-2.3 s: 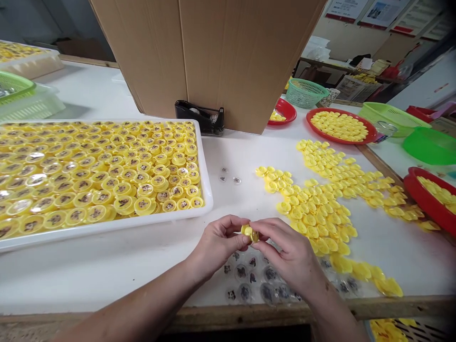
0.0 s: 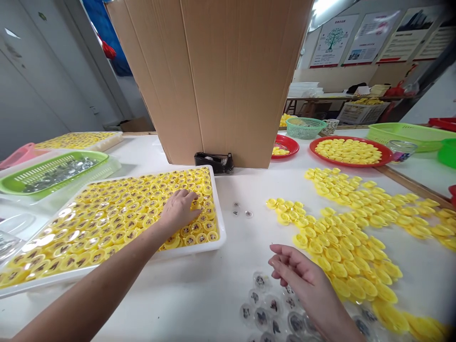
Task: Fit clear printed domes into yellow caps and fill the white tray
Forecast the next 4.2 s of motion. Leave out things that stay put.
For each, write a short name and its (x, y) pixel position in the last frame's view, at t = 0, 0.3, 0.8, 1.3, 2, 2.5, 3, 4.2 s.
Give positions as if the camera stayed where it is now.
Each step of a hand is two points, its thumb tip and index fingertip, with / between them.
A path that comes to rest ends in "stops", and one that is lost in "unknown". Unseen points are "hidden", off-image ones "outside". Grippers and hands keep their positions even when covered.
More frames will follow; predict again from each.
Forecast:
yellow plastic cap: (301, 240) (301, 240) (301, 240) (294, 242) (249, 251) (253, 254) (260, 264) (262, 266)
clear printed dome: hidden hidden hidden hidden (259, 279) (273, 273) (262, 264) (265, 265)
left hand: (198, 208)/(196, 200) (191, 205)/(190, 201) (193, 203)/(189, 198) (248, 251)/(250, 249) (244, 244)/(250, 241) (247, 249)/(253, 243) (255, 256)/(261, 252) (257, 258)/(263, 254)
right hand: (275, 259)/(271, 249) (275, 262)/(270, 254) (323, 257)/(319, 259) (298, 247)/(291, 239) (266, 291)/(257, 285) (274, 281)/(266, 268) (268, 271)/(258, 256) (268, 274)/(263, 259)

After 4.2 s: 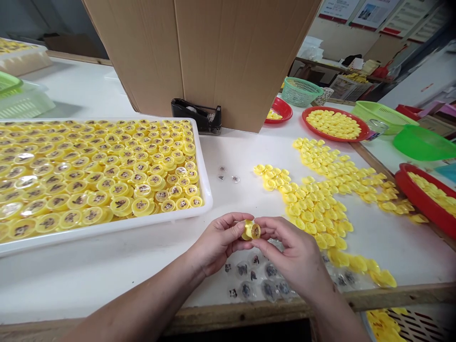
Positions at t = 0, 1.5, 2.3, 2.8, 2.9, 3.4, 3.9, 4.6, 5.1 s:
yellow plastic cap: (250, 230) (252, 232) (253, 235) (253, 232) (254, 232) (252, 230) (227, 199) (187, 155) hidden
left hand: (248, 224)/(253, 220) (251, 228)/(253, 222) (256, 239)/(257, 228) (261, 243)/(255, 230) (261, 243)/(257, 230) (257, 239)/(254, 228) (226, 202)/(230, 194) (188, 158)/(188, 150) (205, 244)/(210, 246)
right hand: (257, 238)/(254, 225) (260, 238)/(257, 227) (260, 242)/(256, 234) (261, 242)/(260, 228) (262, 239)/(259, 229) (256, 234)/(253, 232) (257, 214)/(251, 206) (296, 221)/(290, 221) (293, 213)/(286, 221)

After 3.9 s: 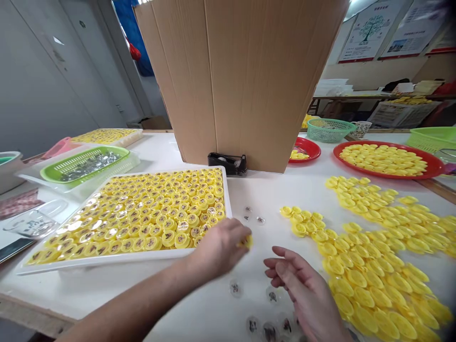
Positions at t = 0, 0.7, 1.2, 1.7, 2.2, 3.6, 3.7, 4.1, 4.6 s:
yellow plastic cap: (247, 241) (216, 197) hidden hidden hidden hidden hidden hidden hidden
left hand: (246, 244)/(250, 236) (217, 199)/(218, 193) (226, 283)/(230, 285) (234, 289)/(243, 283) (263, 304)/(269, 295) (255, 304)/(262, 298) (255, 304)/(263, 297) (258, 304)/(266, 295) (259, 302)/(266, 293)
right hand: (276, 262)/(273, 252) (331, 280)/(325, 278) (331, 270)/(323, 279) (293, 291)/(288, 299) (286, 291)/(275, 291) (281, 294)/(276, 298) (282, 294)/(276, 297) (285, 295)/(279, 297) (301, 291)/(296, 296)

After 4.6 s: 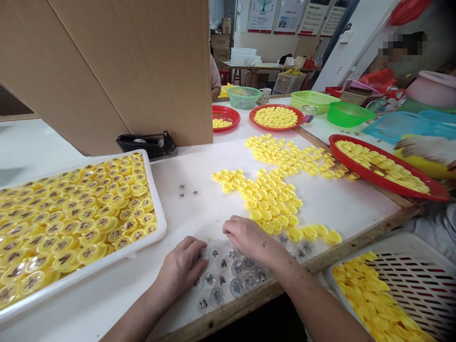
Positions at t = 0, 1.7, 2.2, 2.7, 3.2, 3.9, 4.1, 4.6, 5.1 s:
clear printed dome: hidden hidden hidden hidden hidden hidden hidden (230, 253) (237, 240)
left hand: (201, 260)/(206, 250) (229, 168)/(232, 167) (230, 177)/(231, 176) (222, 201)/(224, 197) (195, 257)/(196, 249) (196, 266)/(198, 263) (197, 266)/(203, 259) (195, 260)/(199, 251) (205, 247)/(204, 232)
right hand: (229, 234)/(226, 239) (201, 256)/(208, 255) (209, 255)/(207, 253) (213, 244)/(208, 250) (215, 233)/(210, 239) (225, 230)/(225, 234) (257, 223)/(253, 225) (236, 250)/(232, 249) (238, 244)/(239, 240)

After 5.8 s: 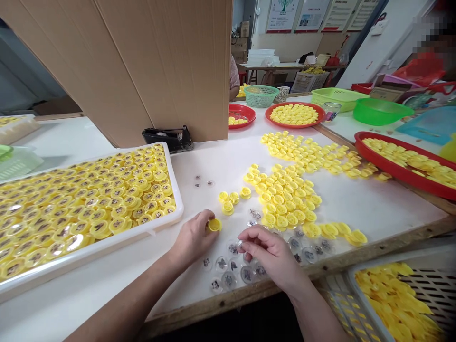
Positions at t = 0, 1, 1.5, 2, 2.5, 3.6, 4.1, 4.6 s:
yellow plastic cap: (214, 225) (219, 236) (216, 237) (220, 238) (217, 235) (129, 208) hidden hidden
clear printed dome: (242, 247) (223, 237) (217, 239) hidden hidden hidden hidden hidden
clear printed dome: hidden hidden hidden hidden hidden hidden (235, 243) (245, 243)
left hand: (214, 230)/(214, 221) (219, 249)/(222, 226) (216, 233)/(221, 230) (218, 243)/(222, 233) (215, 245)/(221, 232) (129, 212)/(148, 211) (148, 215)/(157, 214) (225, 217)/(230, 212)
right hand: (244, 242)/(240, 240) (224, 241)/(216, 231) (222, 243)/(212, 229) (229, 243)/(228, 229) (218, 241)/(218, 236) (214, 256)/(210, 267) (236, 243)/(233, 239) (253, 236)/(252, 225)

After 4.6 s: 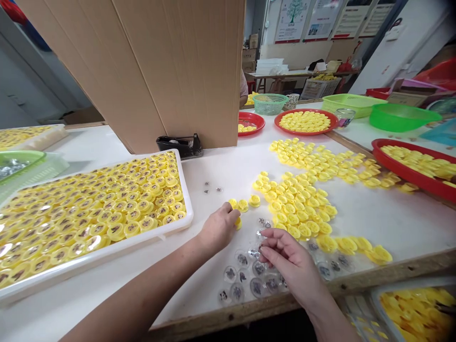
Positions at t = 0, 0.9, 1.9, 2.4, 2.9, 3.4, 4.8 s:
yellow plastic cap: (237, 222) (225, 244) (223, 245) (223, 245) (223, 238) stops
clear printed dome: (255, 253) (232, 242) (224, 243) (226, 242) hidden hidden (224, 242)
left hand: (234, 224)/(239, 220) (228, 254)/(225, 245) (222, 252)/(228, 249) (221, 257)/(230, 246) (222, 244)/(221, 229) (224, 246)/(225, 240) (230, 253)/(228, 231)
right hand: (264, 246)/(262, 235) (233, 236)/(234, 233) (226, 247)/(219, 240) (228, 247)/(222, 241) (227, 244)/(227, 230) (226, 243)/(228, 241) (225, 239)/(226, 230)

